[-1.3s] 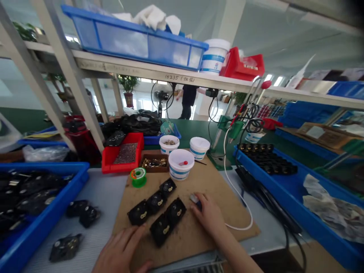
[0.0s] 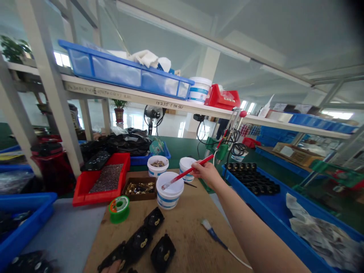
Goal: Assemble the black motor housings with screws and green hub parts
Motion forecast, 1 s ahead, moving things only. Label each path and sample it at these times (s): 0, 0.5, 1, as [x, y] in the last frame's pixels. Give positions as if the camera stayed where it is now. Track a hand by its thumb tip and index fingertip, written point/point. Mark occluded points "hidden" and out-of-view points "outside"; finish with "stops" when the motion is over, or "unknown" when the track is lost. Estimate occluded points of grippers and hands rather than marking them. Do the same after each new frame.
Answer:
red-handled brush: [188, 172] [199, 171] [190, 177]
right hand: [190, 163]/[190, 164] [209, 162]/[206, 164] [194, 168]/[193, 169]

